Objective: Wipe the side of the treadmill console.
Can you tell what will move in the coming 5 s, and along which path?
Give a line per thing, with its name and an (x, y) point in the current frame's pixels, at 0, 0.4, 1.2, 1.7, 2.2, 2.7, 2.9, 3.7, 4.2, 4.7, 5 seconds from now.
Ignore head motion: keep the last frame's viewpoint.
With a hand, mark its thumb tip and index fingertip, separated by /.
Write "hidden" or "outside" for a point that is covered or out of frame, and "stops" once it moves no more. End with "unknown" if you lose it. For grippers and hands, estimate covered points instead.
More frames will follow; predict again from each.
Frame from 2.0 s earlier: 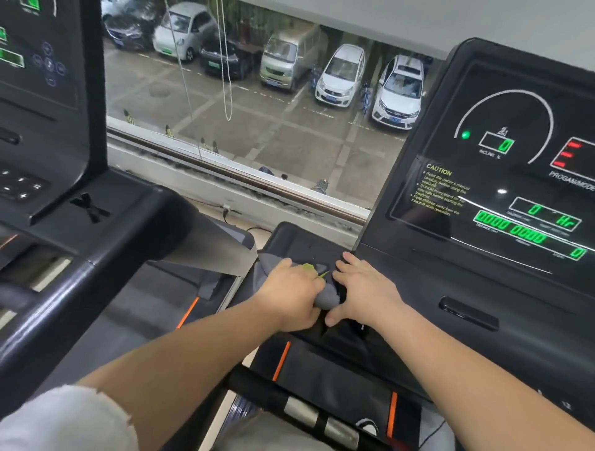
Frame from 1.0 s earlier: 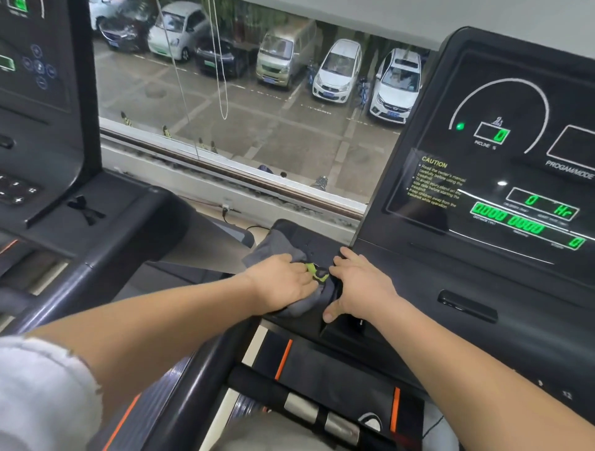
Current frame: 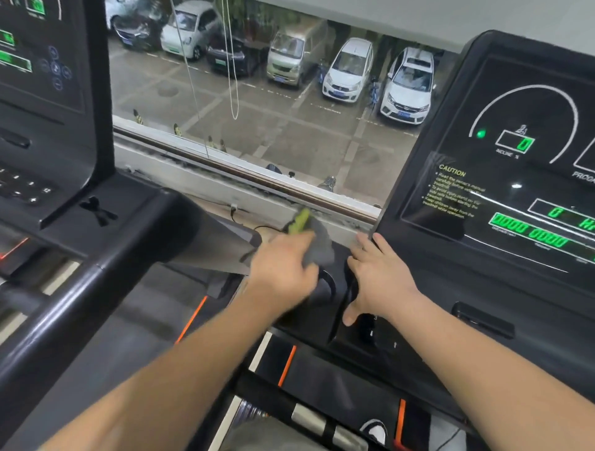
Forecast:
gray cleaning cloth with green trim: (302, 242) (318, 239) (322, 242) (321, 240) (313, 229) (326, 241) (326, 264) (322, 281) (341, 311) (296, 305) (289, 285)
left hand: (306, 266)/(308, 240) (338, 259)/(341, 233) (326, 275)/(333, 249) (328, 258)/(330, 241) (329, 242)/(328, 229) (338, 254)/(343, 229) (335, 291)/(338, 257) (325, 282)/(326, 275) (360, 344)/(360, 323) (304, 345)/(306, 315) (302, 305)/(302, 289)
right hand: (339, 321)/(350, 257) (337, 319)/(344, 263) (339, 318)/(341, 274) (340, 318)/(340, 260) (338, 318)/(341, 268) (339, 321)/(336, 250) (341, 315)/(358, 250) (364, 294)/(368, 272) (389, 290)/(385, 269) (335, 339)/(337, 312) (331, 342)/(337, 304)

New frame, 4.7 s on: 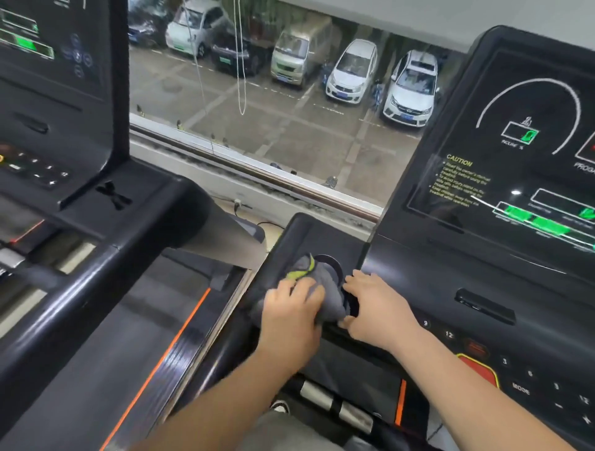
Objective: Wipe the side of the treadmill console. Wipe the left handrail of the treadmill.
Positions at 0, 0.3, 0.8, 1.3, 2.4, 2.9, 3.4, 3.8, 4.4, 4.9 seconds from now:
gray cleaning cloth with green trim: (305, 288) (299, 269) (286, 249) (304, 336) (323, 251) (272, 272) (250, 314) (251, 299) (198, 378) outside
left hand: (313, 325)/(315, 297) (311, 288)/(311, 274) (297, 268)/(298, 245) (315, 345)/(313, 336) (205, 342)/(220, 348) (222, 324)/(226, 315) (192, 351)/(206, 339) (112, 438)/(126, 426) outside outside
right hand: (343, 319)/(344, 296) (338, 323)/(344, 288) (337, 322)/(341, 276) (340, 320)/(345, 288) (305, 261)/(309, 257) (252, 300)/(256, 267) (237, 364)/(240, 316) (214, 323)/(232, 291) (161, 420)/(189, 362) outside/(155, 431)

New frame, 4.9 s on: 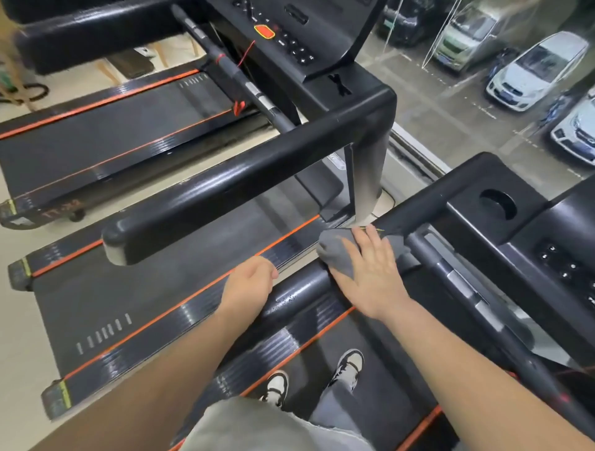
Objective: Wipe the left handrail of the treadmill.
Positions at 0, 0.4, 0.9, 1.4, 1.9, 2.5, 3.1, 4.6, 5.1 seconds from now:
gray cleaning cloth with green trim: (358, 251) (320, 272) (385, 228) (311, 253) (203, 341) (200, 341) (244, 288) (345, 270) (398, 264)
left hand: (268, 270)/(274, 283) (242, 276)/(249, 286) (273, 272)/(286, 272) (204, 294)/(216, 299) (143, 312)/(151, 312) (130, 324)/(151, 324) (143, 326)/(169, 326) (281, 277)/(293, 275) (263, 293)/(275, 288)
right hand: (333, 267)/(342, 240) (290, 304)/(304, 273) (359, 242)/(371, 224) (291, 273)/(305, 266) (188, 386)/(189, 345) (174, 391)/(187, 352) (216, 295)/(240, 302) (312, 284)/(349, 273) (385, 248)/(372, 262)

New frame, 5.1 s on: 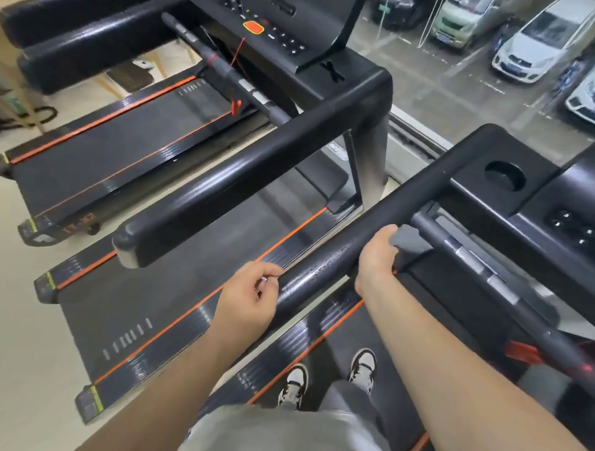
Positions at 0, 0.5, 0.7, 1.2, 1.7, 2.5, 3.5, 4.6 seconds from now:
gray cleaning cloth with green trim: (404, 245) (340, 291) (328, 297) (260, 316) (259, 297) (332, 249) (299, 275) (245, 323)
left hand: (270, 282)/(280, 276) (226, 284)/(238, 278) (216, 296)/(232, 286) (264, 342)/(258, 327) (291, 308)/(276, 279) (347, 277)/(366, 245) (324, 307)/(311, 253) (270, 345)/(260, 299)
right hand: (390, 230)/(378, 246) (341, 264)/(320, 276) (308, 281)/(305, 305) (287, 275)/(243, 329) (330, 272)/(321, 256) (382, 253)/(376, 247) (319, 267)/(347, 260) (316, 291)/(306, 253)

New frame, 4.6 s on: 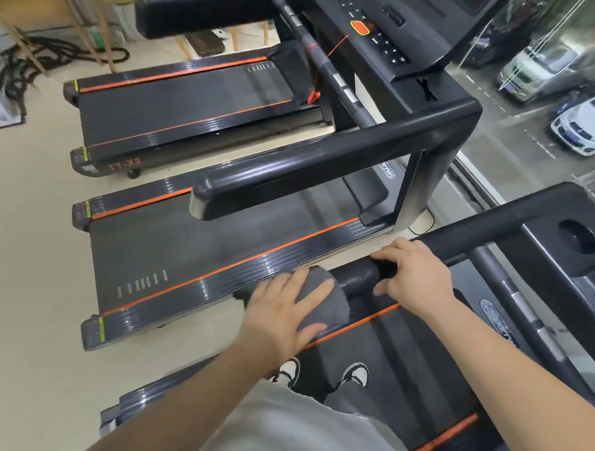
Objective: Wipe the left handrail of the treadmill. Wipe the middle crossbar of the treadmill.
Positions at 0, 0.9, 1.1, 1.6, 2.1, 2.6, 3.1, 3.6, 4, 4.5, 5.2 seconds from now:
gray cleaning cloth with green trim: (302, 298) (418, 249) (459, 235) (518, 251) (510, 274) (537, 302) (521, 302) (532, 298) (530, 281) (572, 336) outside
left hand: (320, 325)/(323, 280) (438, 274)/(450, 233) (482, 252)/(488, 215) (545, 269)/(537, 244) (554, 303)/(513, 290) (571, 332)/(550, 318) (522, 339)/(537, 324) (549, 335)/(544, 319) (543, 301)/(529, 287) (590, 368)/(568, 352) outside
right hand: (373, 289)/(371, 252) (494, 272)/(483, 262) (545, 287)/(533, 275) (556, 361)/(561, 341) (569, 375)/(580, 374) (572, 377)/(577, 373) (573, 375)/(579, 369) (572, 374)/(577, 368) (568, 373)/(576, 366) (578, 380)/(577, 378) outside

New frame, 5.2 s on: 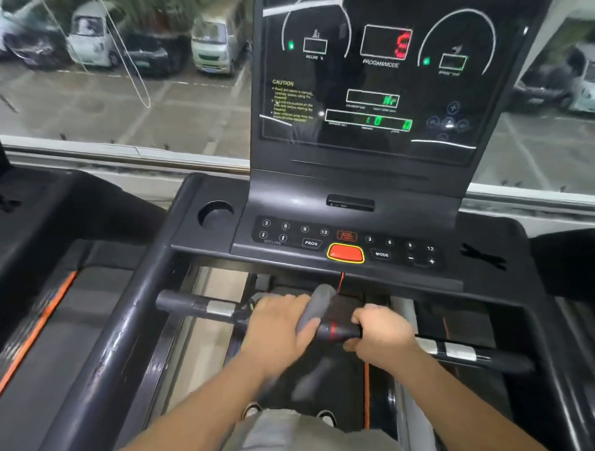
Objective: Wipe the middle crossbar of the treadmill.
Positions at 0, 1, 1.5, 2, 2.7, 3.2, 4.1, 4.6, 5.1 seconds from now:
gray cleaning cloth with green trim: (293, 307) (313, 308) (314, 313) (309, 315) (283, 321) (252, 302) (284, 306) (315, 311) (382, 329)
left hand: (313, 320)/(301, 317) (336, 326)/(320, 318) (333, 332)/(321, 316) (333, 328)/(322, 317) (292, 340)/(287, 319) (271, 316)/(261, 312) (310, 301)/(295, 312) (332, 318)/(321, 333) (411, 356)/(393, 332)
right hand: (344, 340)/(352, 323) (351, 341)/(358, 331) (347, 343)/(356, 325) (345, 345)/(352, 321) (329, 305)/(310, 292) (296, 305)/(298, 314) (395, 351)/(396, 323) (414, 358)/(413, 326) (436, 354)/(442, 338)

